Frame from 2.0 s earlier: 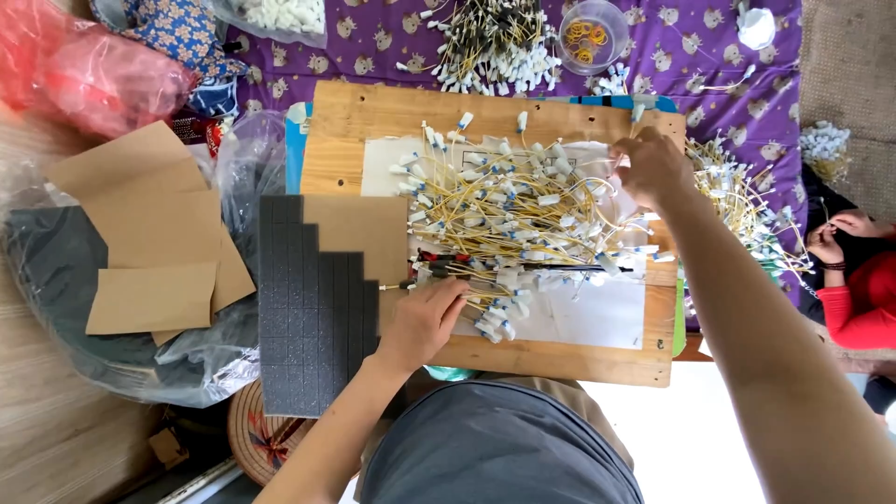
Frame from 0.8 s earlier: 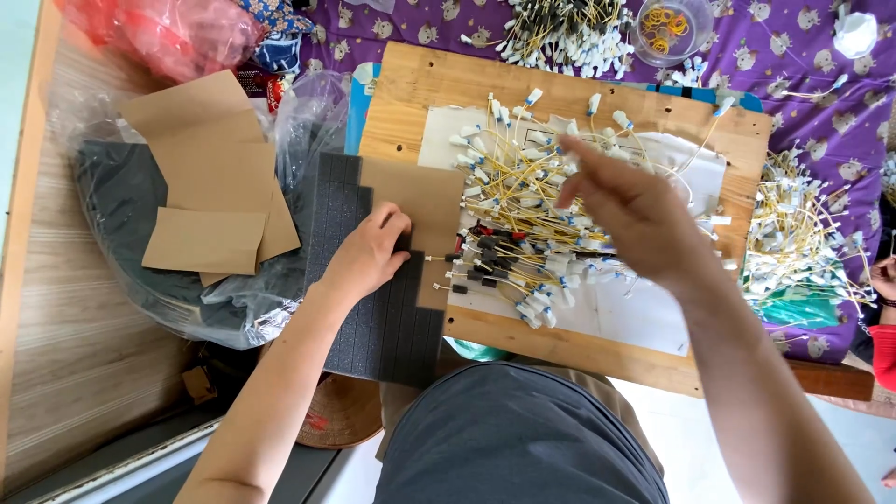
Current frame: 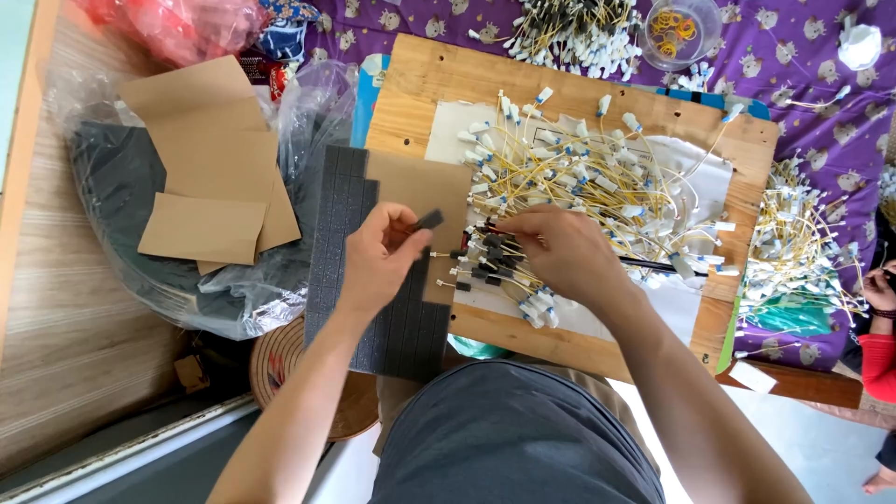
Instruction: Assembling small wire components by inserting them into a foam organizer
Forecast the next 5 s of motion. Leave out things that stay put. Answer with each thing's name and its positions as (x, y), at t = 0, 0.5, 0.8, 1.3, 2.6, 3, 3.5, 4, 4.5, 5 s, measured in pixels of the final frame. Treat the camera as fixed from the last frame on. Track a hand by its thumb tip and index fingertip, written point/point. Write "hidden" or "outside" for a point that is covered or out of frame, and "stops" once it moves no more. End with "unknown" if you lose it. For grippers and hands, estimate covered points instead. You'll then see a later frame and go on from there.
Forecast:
yellow wire with white connectors: (501, 230) (515, 232) (516, 232) (513, 251) (510, 267) (524, 262) hidden hidden hidden hidden
small dark foam piece: (427, 221) (506, 242) (505, 242) (506, 239) (510, 265) hidden hidden hidden hidden hidden
yellow wire with white connectors: hidden hidden hidden hidden hidden hidden (670, 192) (691, 184) (526, 211) (498, 227)
small dark foam piece: hidden hidden hidden hidden hidden hidden hidden (396, 233) (402, 235) (433, 236)
left hand: (430, 235)/(415, 225) (501, 253)/(495, 250) (503, 248)/(495, 249) (492, 245)/(517, 269) (525, 273)/(528, 232) (507, 268)/(519, 253) (411, 250)/(414, 216) (398, 250)/(395, 229) (411, 249)/(396, 236) (435, 244)/(421, 240)
right hand: (520, 234)/(499, 232) (523, 244)/(519, 233) (525, 241)/(521, 230) (524, 231)/(528, 234) (527, 265)/(531, 277) (684, 188)/(678, 187) (672, 168)/(676, 169) (698, 225)/(674, 152) (540, 215)/(512, 203) (507, 219)/(499, 219)

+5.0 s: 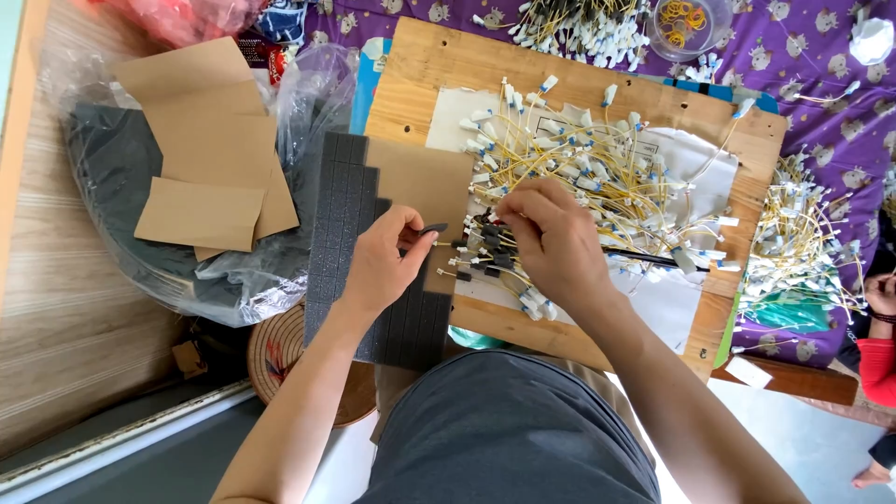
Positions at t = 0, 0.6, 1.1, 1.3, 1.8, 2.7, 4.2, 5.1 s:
yellow wire with white connectors: (498, 220) (512, 223) (514, 223) (516, 223) (515, 227) (519, 243) (539, 271) (541, 253)
small dark foam piece: (433, 228) (477, 247) (506, 239) (510, 232) (512, 233) (517, 241) (511, 264) hidden
left hand: (434, 236)/(420, 232) (474, 256)/(469, 240) (502, 248)/(496, 242) (504, 241)/(499, 237) (512, 226)/(491, 231) (526, 255)/(514, 219) (537, 273)/(543, 259) (519, 255)/(523, 244)
right hand: (507, 212)/(499, 212) (533, 233)/(518, 223) (530, 232)/(524, 219) (531, 232)/(523, 219) (529, 228)/(530, 226) (536, 246)/(537, 246) (562, 265)/(553, 269) (717, 242)/(711, 232)

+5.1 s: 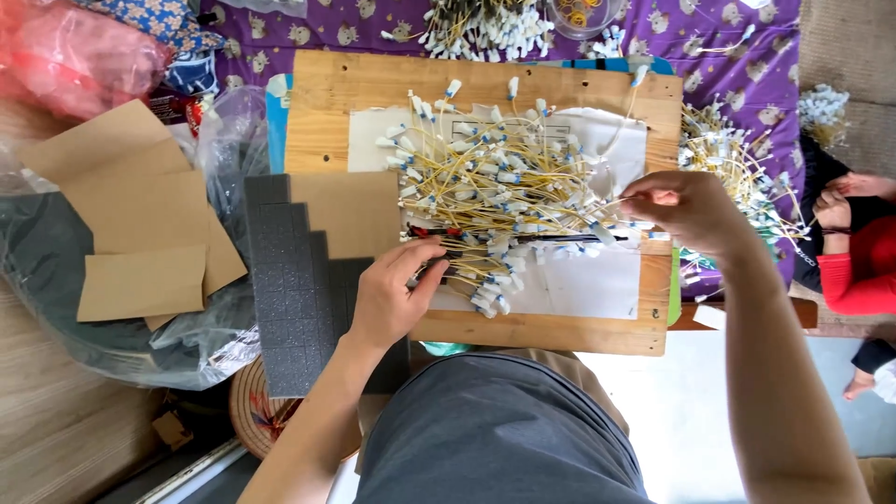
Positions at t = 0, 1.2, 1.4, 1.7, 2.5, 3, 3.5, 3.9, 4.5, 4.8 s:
yellow wire with white connectors: (613, 204) (419, 230) (427, 235) (435, 232) (436, 231) (441, 235) (432, 254) (433, 252) (438, 262) (438, 281)
small dark foam piece: hidden (363, 277) (362, 281) (358, 281) (430, 246) (432, 243) (418, 238) (426, 253) (428, 264) hidden
left hand: (442, 263)/(442, 251) (366, 292)/(367, 264) (369, 294)/(357, 278) (370, 289)/(342, 287) (434, 260)/(431, 256) (432, 240)/(430, 250) (369, 231)/(428, 235) (440, 269)/(430, 224) (428, 285)/(408, 209) (441, 287)/(431, 241)
right hand: (628, 209)/(622, 200) (434, 230)/(430, 229) (444, 236)/(442, 234) (447, 239)/(445, 228) (447, 239)/(437, 231) (450, 244)/(437, 230) (446, 252)/(441, 253) (445, 251)/(441, 249) (449, 261)/(450, 265) (451, 280)/(448, 284)

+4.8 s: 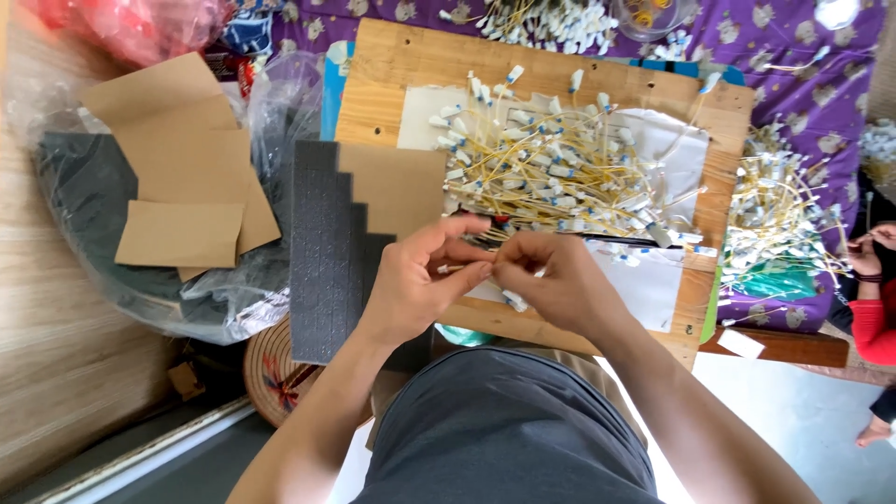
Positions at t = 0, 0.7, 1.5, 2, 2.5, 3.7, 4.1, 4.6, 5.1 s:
yellow wire with white connectors: (487, 266) (511, 249) hidden hidden hidden hidden hidden hidden hidden
yellow wire with white connectors: hidden (607, 206) (523, 198) (481, 214) (479, 216) (488, 217) (485, 217) (505, 233) (487, 221)
small dark foam piece: hidden hidden (384, 253) (377, 261) (426, 244) (480, 229) (474, 215) (494, 233) (497, 226)
yellow wire with white connectors: hidden hidden hidden hidden hidden hidden (520, 200) (537, 208) (537, 215)
left hand: (490, 273)/(487, 225) (494, 254)/(500, 246) (386, 277)/(387, 241) (387, 277)/(366, 275) (423, 246)/(411, 219) (483, 220)/(470, 233) (461, 215)/(497, 226) (474, 214)/(500, 216) (470, 194)/(487, 192)
right hand: (500, 267)/(495, 271) (590, 208)/(602, 191) (533, 203)/(525, 191) (483, 211)/(476, 210) (497, 224)/(491, 213) (505, 231)/(501, 215) (504, 220)/(505, 208) (510, 233)/(517, 226) (521, 228)/(520, 221)

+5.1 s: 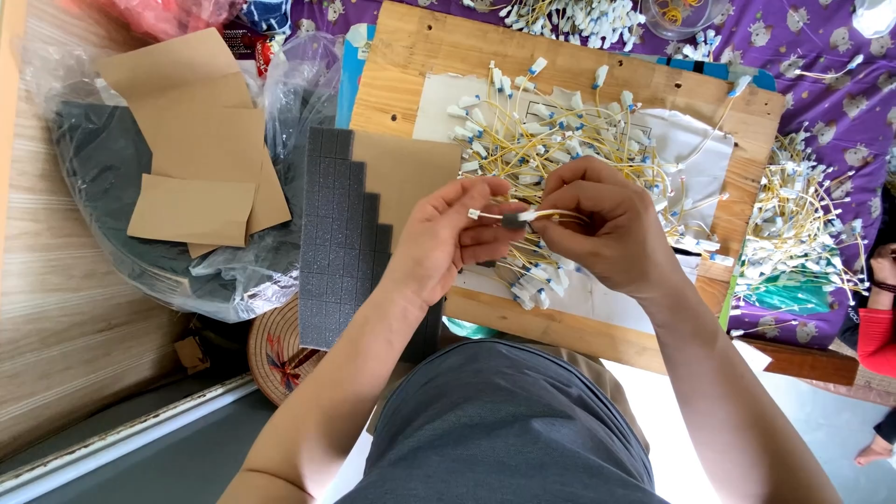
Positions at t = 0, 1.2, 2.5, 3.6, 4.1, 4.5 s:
yellow wire with white connectors: (556, 214) (490, 211) (495, 213) (507, 215) (497, 229) (496, 240)
small dark foam piece: hidden hidden (478, 232) (496, 222) (491, 238) (487, 229)
left hand: (488, 188)/(505, 187) (442, 237)/(445, 236) (470, 243)/(465, 230) (479, 224)/(490, 256) (493, 252)/(494, 213) (438, 200)/(472, 190)
right hand: (538, 227)/(537, 219) (494, 218)/(483, 208) (507, 229)/(495, 210) (516, 208)/(514, 209) (513, 226)/(509, 228) (508, 239)/(503, 240)

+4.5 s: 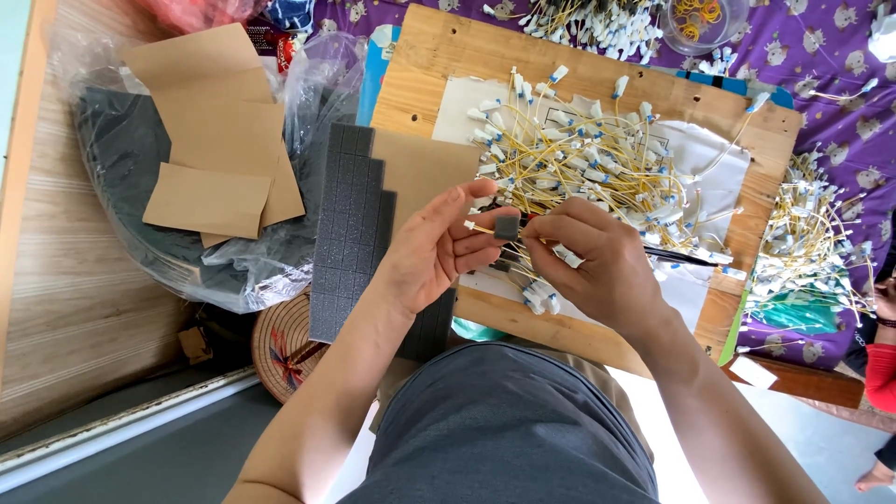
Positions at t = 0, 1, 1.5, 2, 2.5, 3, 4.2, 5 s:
yellow wire with white connectors: hidden hidden (564, 204) (542, 212) (523, 212) (513, 210) (542, 208) (528, 229)
small dark foam piece: hidden (385, 207) (385, 207) (385, 207) (382, 206) (510, 230) (517, 206) (516, 215)
left hand: (460, 195)/(492, 187) (502, 245)/(517, 234) (381, 234)/(389, 205) (382, 236)/(390, 182) (387, 221)/(370, 217) (498, 236)/(496, 228) (489, 205)/(528, 222) (462, 180)/(504, 175)
right hand: (528, 236)/(524, 236) (567, 224)/(560, 224) (553, 198)/(563, 205) (541, 216)/(535, 214) (531, 219)/(527, 213) (530, 220)/(520, 213) (536, 207)/(539, 204) (532, 228)/(532, 226)

